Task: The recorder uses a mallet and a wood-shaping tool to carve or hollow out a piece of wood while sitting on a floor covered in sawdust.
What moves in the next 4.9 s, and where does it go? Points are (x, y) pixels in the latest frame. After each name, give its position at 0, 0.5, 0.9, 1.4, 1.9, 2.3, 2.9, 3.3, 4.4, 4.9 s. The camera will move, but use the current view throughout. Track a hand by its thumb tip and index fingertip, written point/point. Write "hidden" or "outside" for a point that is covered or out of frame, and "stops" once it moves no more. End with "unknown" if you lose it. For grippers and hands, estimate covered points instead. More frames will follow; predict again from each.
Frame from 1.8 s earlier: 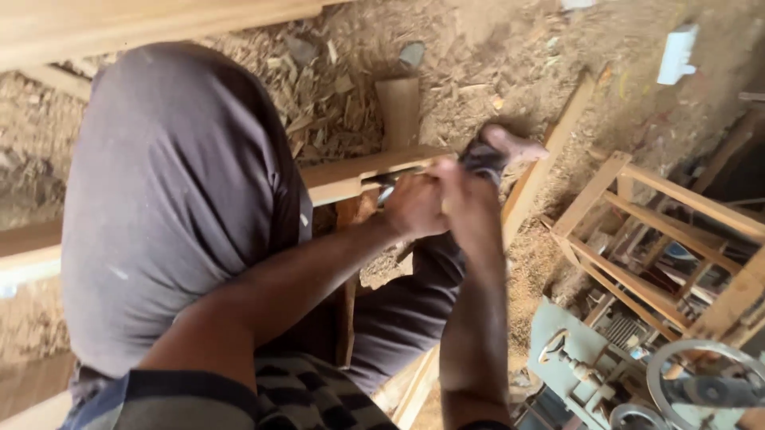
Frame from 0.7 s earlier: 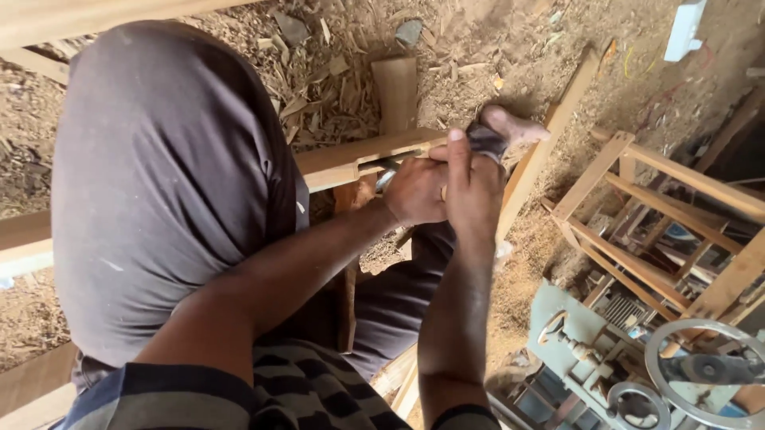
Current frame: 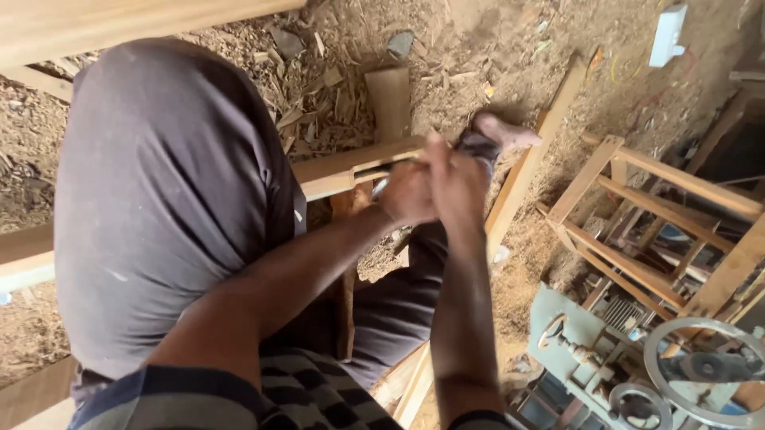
wide-bladed chisel with wooden handle: (400, 179) (387, 183) (423, 172) (451, 201) (447, 178) (440, 168) (435, 164) (457, 203) (513, 167) (487, 166)
left hand: (462, 198)/(458, 177) (457, 207)/(468, 187) (470, 198)/(471, 179) (492, 234)/(499, 226) (481, 197)/(488, 178) (480, 188)/(482, 171) (476, 195)/(487, 174) (495, 235)/(510, 213) (531, 190)/(521, 156) (514, 191)/(503, 180)
right hand: (435, 138)/(426, 164) (441, 141)/(424, 163) (471, 136)/(456, 150) (510, 199)/(491, 195) (488, 138)/(468, 156) (482, 130)/(465, 146) (487, 134)/(468, 140) (545, 198)/(510, 189) (553, 246)/(530, 210) (539, 295)/(514, 254)

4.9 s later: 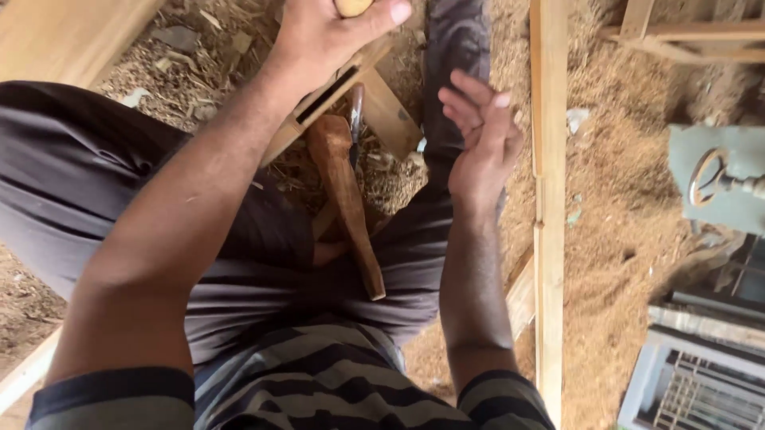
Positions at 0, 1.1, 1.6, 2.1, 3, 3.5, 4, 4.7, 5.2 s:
wide-bladed chisel with wooden handle: (349, 10) (393, 61) (384, 58) (373, 55) (385, 59) (366, 40) (340, 16) (341, 61) (341, 87)
left hand: (398, 9)/(385, 9) (408, 85)/(397, 50) (403, 83)/(404, 59) (403, 75)/(402, 44) (407, 75)/(411, 52) (387, 87)/(396, 52) (386, 35)/(366, 6) (369, 103)/(377, 70) (361, 104)/(373, 72)

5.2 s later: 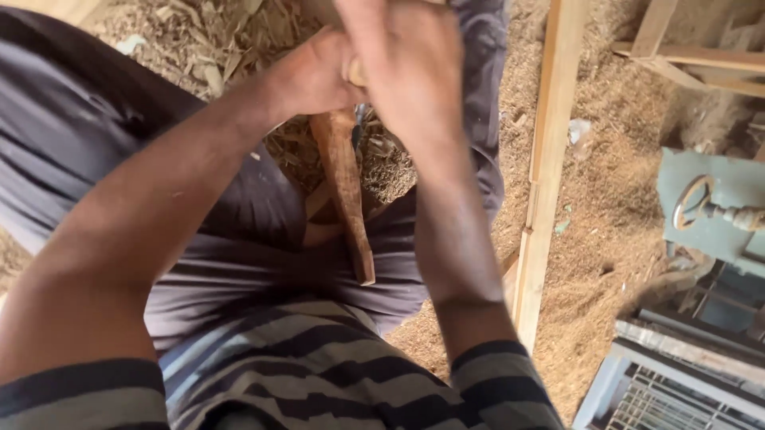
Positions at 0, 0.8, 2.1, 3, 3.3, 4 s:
wide-bladed chisel with wooden handle: (356, 72) (354, 52) hidden hidden hidden hidden
left hand: (375, 91)/(391, 59) (387, 82)/(373, 58) (363, 99)/(365, 95) (373, 77)/(382, 63) (369, 82)/(382, 59) (364, 88)/(367, 60)
right hand: (331, 3)/outside (464, 15)/(414, 40) (296, 21)/(321, 54) outside outside/(345, 33) (297, 11)/(327, 30)

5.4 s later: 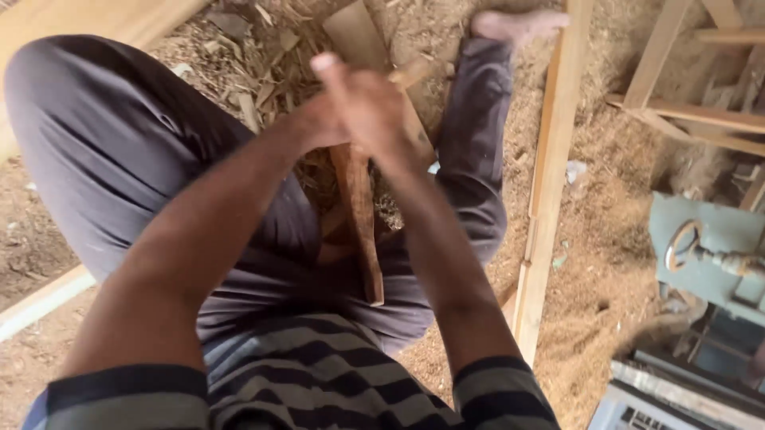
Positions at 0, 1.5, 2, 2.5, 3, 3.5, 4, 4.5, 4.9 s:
narrow chisel with wooden handle: hidden (383, 142) (413, 87) (365, 76) (388, 74) (380, 94) (374, 102) hidden hidden
left hand: (392, 121)/(399, 104) outside (415, 86)/(408, 58) (392, 96)/(380, 77) (412, 99)/(403, 64) (401, 117)/(399, 96) (391, 129)/(387, 116) (362, 121)/(360, 118) (360, 108)/(357, 94)
right hand: (333, 69)/(349, 94) (374, 142)/(388, 134) (398, 113)/(423, 90) (426, 144)/(431, 128) (435, 153)/(440, 134) (445, 172)/(451, 149) (499, 173)/(516, 142) (242, 28)/(244, 10) (274, 38)/(273, 13)

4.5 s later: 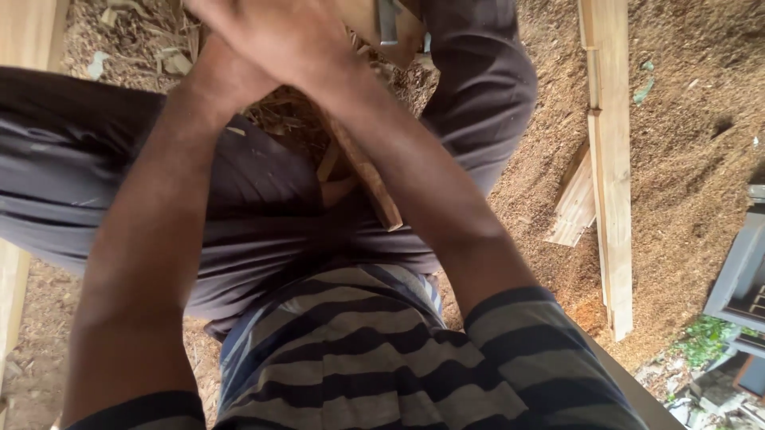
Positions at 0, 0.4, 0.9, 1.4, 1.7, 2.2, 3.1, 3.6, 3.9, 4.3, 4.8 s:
narrow chisel with wooden handle: hidden hidden hidden hidden (195, 28) (241, 12) hidden hidden hidden hidden hidden
left hand: (307, 47)/(302, 44) (300, 29)/(291, 13) (322, 71)/(316, 34) (319, 56)/(319, 36) (273, 34)/(243, 18) (303, 22)/(275, 7) (353, 95)/(343, 83) (317, 80)/(322, 84) (263, 49)/(289, 72) (330, 94)/(328, 72) (327, 57)/(326, 61)
right hand: (93, 20)/outside (143, 6)/outside outside outside (392, 31)/(367, 21) (391, 8)/(366, 14) (230, 36)/(272, 52) (183, 75)/(259, 94) (199, 83)/(262, 104) (210, 64)/(253, 64) (188, 59)/(260, 77)

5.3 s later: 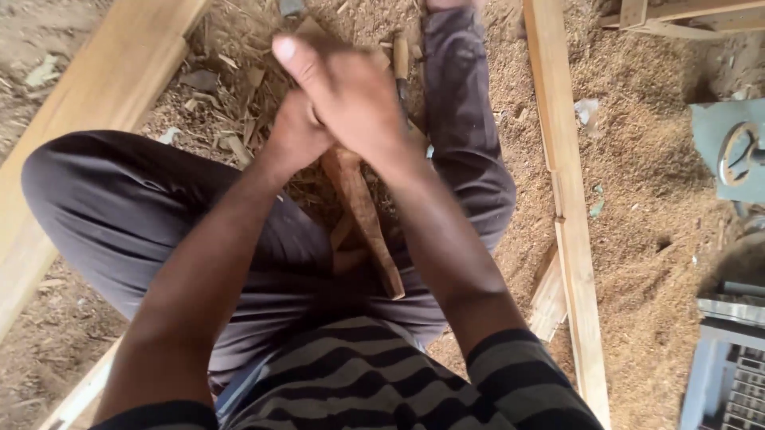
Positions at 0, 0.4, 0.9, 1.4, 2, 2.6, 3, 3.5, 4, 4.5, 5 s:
narrow chisel with wooden handle: (316, 116) hidden hidden hidden hidden (381, 32) (397, 76) (373, 70) (368, 68) (359, 32) (365, 58)
left hand: (352, 114)/(349, 101) (348, 102)/(344, 87) (323, 116)/(329, 101) (305, 92)/(326, 82) (357, 127)/(355, 104) (417, 50)/(399, 28) (419, 99)/(416, 71) (395, 83)/(393, 51) (384, 88)/(385, 43) (376, 47)/(377, 5) (390, 65)/(390, 36)
right hand: (297, 64)/(321, 108) (239, 70)/(286, 99) (253, 91)/(287, 109) (251, 83)/(293, 111) (289, 93)/(318, 117) (525, 50)/(464, 37) outside (355, 11)/(371, 33) (372, 5)/(370, 20) (379, 3)/(376, 10) (352, 53)/(349, 26)

